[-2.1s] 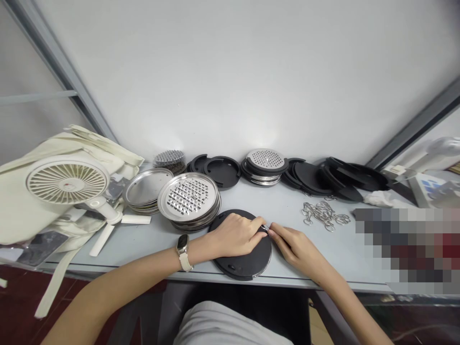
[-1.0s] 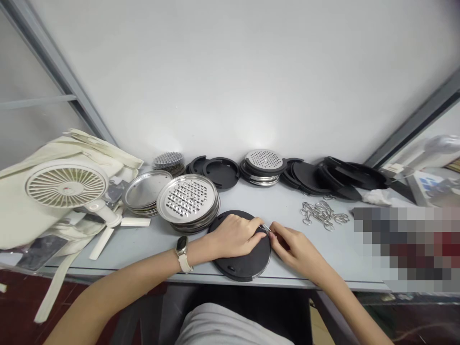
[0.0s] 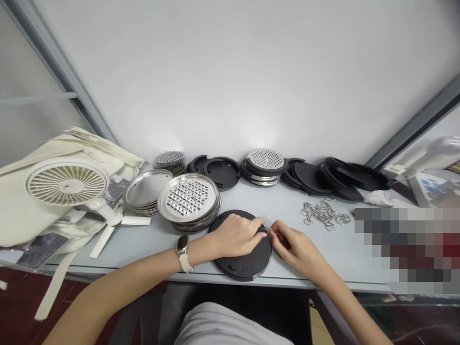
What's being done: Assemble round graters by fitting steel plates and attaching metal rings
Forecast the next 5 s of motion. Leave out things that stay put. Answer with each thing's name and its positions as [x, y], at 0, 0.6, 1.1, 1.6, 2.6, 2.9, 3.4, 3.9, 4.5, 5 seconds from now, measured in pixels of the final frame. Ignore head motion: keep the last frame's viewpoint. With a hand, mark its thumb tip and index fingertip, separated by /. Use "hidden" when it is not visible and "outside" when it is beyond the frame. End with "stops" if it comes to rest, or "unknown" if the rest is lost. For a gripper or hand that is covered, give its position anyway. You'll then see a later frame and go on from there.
left hand: [265, 234]/[261, 226] [266, 234]/[260, 228] [265, 230]/[258, 228] [260, 224]/[256, 225] [267, 235]/[263, 227] stops

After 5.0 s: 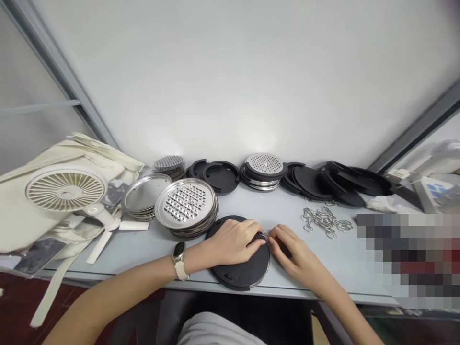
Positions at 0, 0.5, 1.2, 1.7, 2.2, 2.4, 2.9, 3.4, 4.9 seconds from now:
left hand: [264, 242]/[259, 236] [264, 242]/[255, 238] [264, 242]/[256, 238] [265, 242]/[258, 236] [257, 230]/[254, 232] [257, 229]/[255, 231] [251, 229]/[256, 232] [254, 234]/[257, 236] [264, 242]/[265, 234]

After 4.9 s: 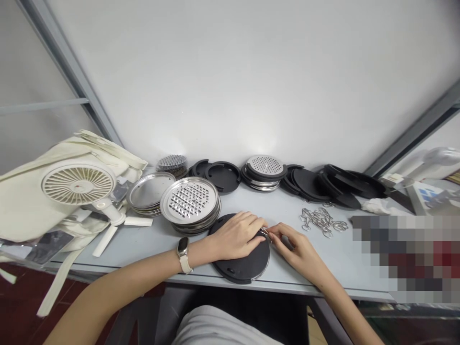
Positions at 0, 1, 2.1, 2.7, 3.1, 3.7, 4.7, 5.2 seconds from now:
right hand: [272, 235]/[269, 241] [270, 236]/[273, 246] [270, 239]/[279, 249] [270, 239]/[274, 248] [269, 238]/[271, 248] [269, 238]/[271, 247] [270, 234]/[274, 249] [271, 239]/[277, 250]

